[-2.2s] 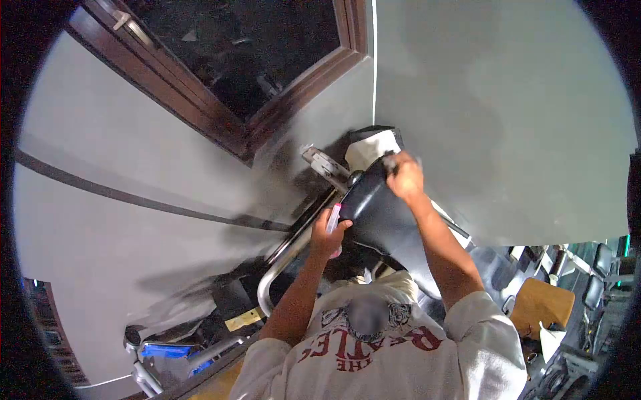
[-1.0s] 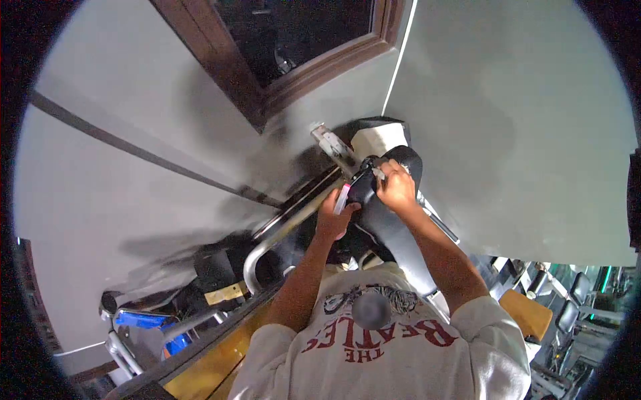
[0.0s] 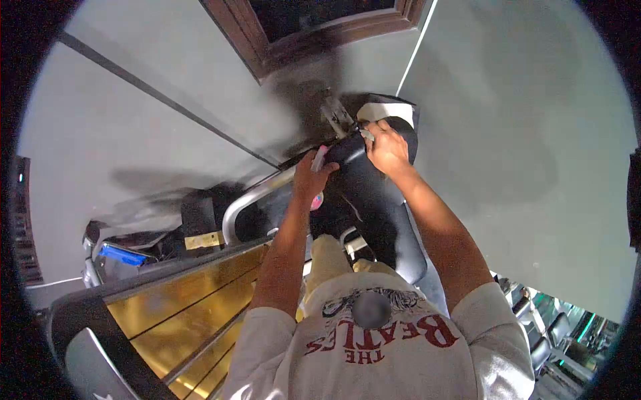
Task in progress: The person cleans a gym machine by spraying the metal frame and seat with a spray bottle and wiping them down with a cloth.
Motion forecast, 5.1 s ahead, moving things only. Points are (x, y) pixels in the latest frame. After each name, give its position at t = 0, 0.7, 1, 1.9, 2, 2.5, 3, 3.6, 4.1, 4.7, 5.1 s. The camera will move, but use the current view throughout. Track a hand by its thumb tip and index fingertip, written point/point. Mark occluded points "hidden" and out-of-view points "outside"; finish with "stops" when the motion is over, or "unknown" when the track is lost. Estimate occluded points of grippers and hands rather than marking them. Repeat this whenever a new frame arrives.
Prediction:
grey cleaning cloth: (368, 135) (367, 135) (366, 135) (367, 139) (366, 139) (366, 138) (365, 138) (365, 136) (349, 152) (357, 146) (356, 144)
left hand: (337, 166)/(323, 155) (335, 165)/(321, 157) (336, 166)/(322, 158) (334, 164)/(321, 162) (334, 163)/(318, 159) (335, 164)/(309, 155) (332, 162)/(322, 163) (335, 163)/(313, 157) (335, 165)/(313, 158) (333, 167)/(318, 152) (335, 164)/(319, 154)
right hand: (370, 137)/(368, 129) (369, 138)/(366, 128) (368, 138)/(367, 129) (367, 138)/(366, 127) (367, 137)/(366, 126) (367, 139)/(367, 126) (367, 140)/(367, 127) (368, 139)/(369, 128) (354, 160)/(349, 148) (361, 152)/(356, 140) (365, 151)/(361, 138)

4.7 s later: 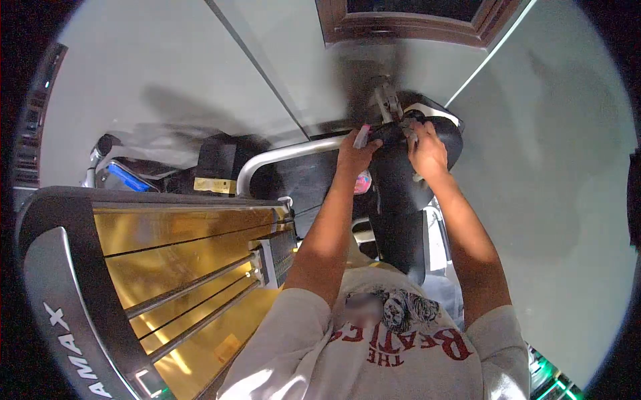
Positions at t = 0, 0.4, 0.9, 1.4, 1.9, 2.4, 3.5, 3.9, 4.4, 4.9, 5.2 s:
clear spray bottle with pink nozzle: (363, 166) (363, 166) (362, 166) (362, 165) (362, 166) (362, 164) (349, 194) (304, 198) (342, 210) (403, 146) (407, 145)
grey cleaning cloth: (412, 130) (411, 128) (408, 131) (408, 133) (409, 134) (419, 131) (410, 146) (384, 124) (432, 124) (465, 140) (409, 180)
left hand: (376, 146)/(366, 128) (381, 143)/(367, 129) (381, 142)/(368, 137) (381, 143)/(366, 135) (381, 142)/(367, 140) (379, 143)/(364, 132) (361, 179)/(360, 172) (315, 180)/(313, 172) (361, 200)/(358, 192) (409, 150)/(410, 134) (411, 145)/(411, 136)
right hand: (413, 137)/(412, 125) (417, 138)/(418, 125) (410, 137)/(413, 128) (409, 138)/(414, 131) (409, 138)/(415, 130) (414, 139)/(418, 130) (364, 144)/(365, 139) (384, 133)/(388, 133) (433, 130)/(437, 125) (467, 141)/(470, 140) (412, 182)/(421, 170)

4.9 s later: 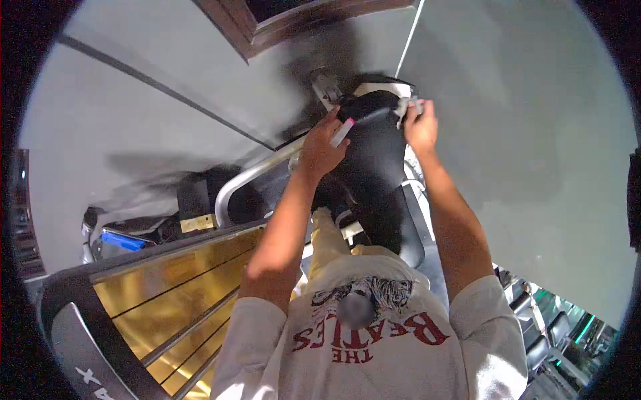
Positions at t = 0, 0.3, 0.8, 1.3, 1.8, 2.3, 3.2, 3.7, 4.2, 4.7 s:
clear spray bottle with pink nozzle: (337, 138) (342, 135) (337, 140) (340, 137) (341, 135) (336, 139) (334, 157) (331, 158) (338, 159) (337, 156)
grey cleaning cloth: (407, 108) (364, 167) (377, 153) (396, 102) (398, 102) (389, 140) (399, 159) (387, 165) (393, 143) (398, 127)
right hand: (409, 109)/(413, 106) (369, 168)/(374, 152) (383, 154)/(389, 146) (404, 107)/(409, 94) (393, 112)/(399, 95) (386, 154)/(386, 138) (400, 141)/(406, 121) (383, 172)/(387, 158) (390, 154)/(393, 141) (395, 150)/(397, 136)

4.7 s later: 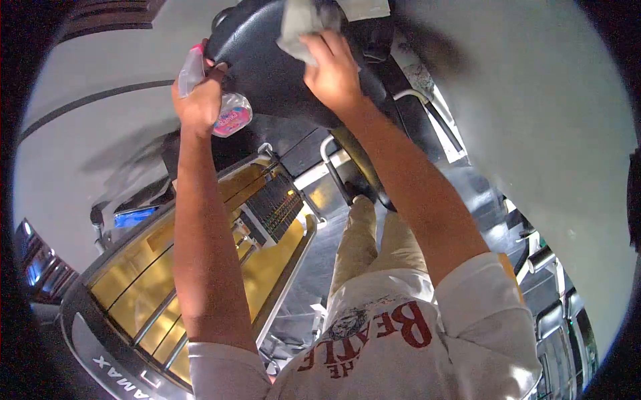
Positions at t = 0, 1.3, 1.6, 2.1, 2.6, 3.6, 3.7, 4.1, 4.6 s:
clear spray bottle with pink nozzle: (218, 100) (222, 97) (223, 98) (218, 99) (217, 97) (209, 83) (208, 82) (210, 82) (211, 90)
grey cleaning cloth: (303, 26) (320, 38) (320, 32) (353, 88) (317, 83) (267, 21) (269, 22) (274, 59) (306, 94)
left hand: (224, 66)/(209, 45) (225, 66)/(208, 43) (226, 65)/(207, 42) (224, 65)/(212, 53) (221, 67)/(211, 67) (218, 69)/(202, 53) stops
right hand: (312, 60)/(302, 39) (319, 70)/(319, 44) (308, 58)/(312, 33) (338, 99)/(346, 82) (298, 103)/(307, 85) (248, 50)/(266, 31) (252, 56)/(266, 37) (251, 74)/(263, 54) (290, 104)/(301, 89)

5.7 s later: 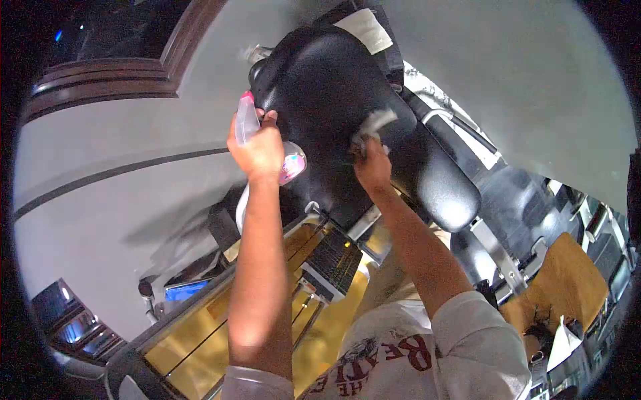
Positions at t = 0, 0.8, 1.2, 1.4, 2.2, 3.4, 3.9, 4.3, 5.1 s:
clear spray bottle with pink nozzle: (274, 148) (276, 149) (276, 150) (275, 150) (363, 170) (294, 113) (289, 114) (292, 116) (290, 109)
grey cleaning cloth: (372, 129) (393, 122) (357, 76) (407, 155) (435, 186) (383, 73) (408, 111) (407, 97) (416, 102)
left hand: (272, 112)/(260, 113) (272, 113)/(254, 102) (273, 114)/(253, 99) (271, 115)/(250, 101) (371, 137)/(361, 151) (315, 76)/(306, 81) (311, 79)/(305, 79) stops
right hand: (357, 149)/(360, 134) (381, 125)/(386, 116) (352, 81)/(363, 67) (408, 137)/(408, 136) (444, 185)/(437, 178) (368, 82)/(381, 68) (389, 100)/(402, 94) (394, 106)/(403, 94) (417, 98)/(415, 100)

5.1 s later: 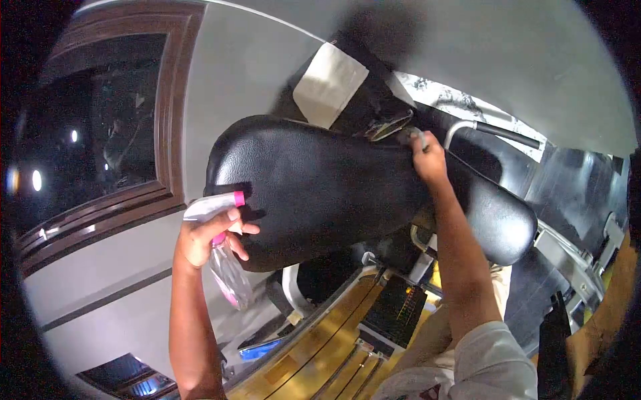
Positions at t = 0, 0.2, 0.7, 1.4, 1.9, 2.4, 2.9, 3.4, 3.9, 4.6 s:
grey cleaning cloth: (416, 138) (337, 121) (439, 167) (423, 163) (404, 163) (374, 168) (310, 161) (284, 158) (300, 147) (356, 152)
left hand: (230, 212)/(235, 213) (232, 211)/(239, 211) (233, 212)/(241, 208) (232, 210)/(240, 206) (238, 210)/(244, 207) (238, 210)/(246, 200) stops
right hand: (414, 133)/(415, 135) (334, 132)/(341, 119) (432, 164)/(437, 159) (416, 171)/(417, 158) (393, 185)/(392, 156) (377, 193)/(370, 168) (326, 189)/(314, 158) (290, 184)/(281, 159) (312, 169)/(306, 141) (346, 169)/(351, 146)

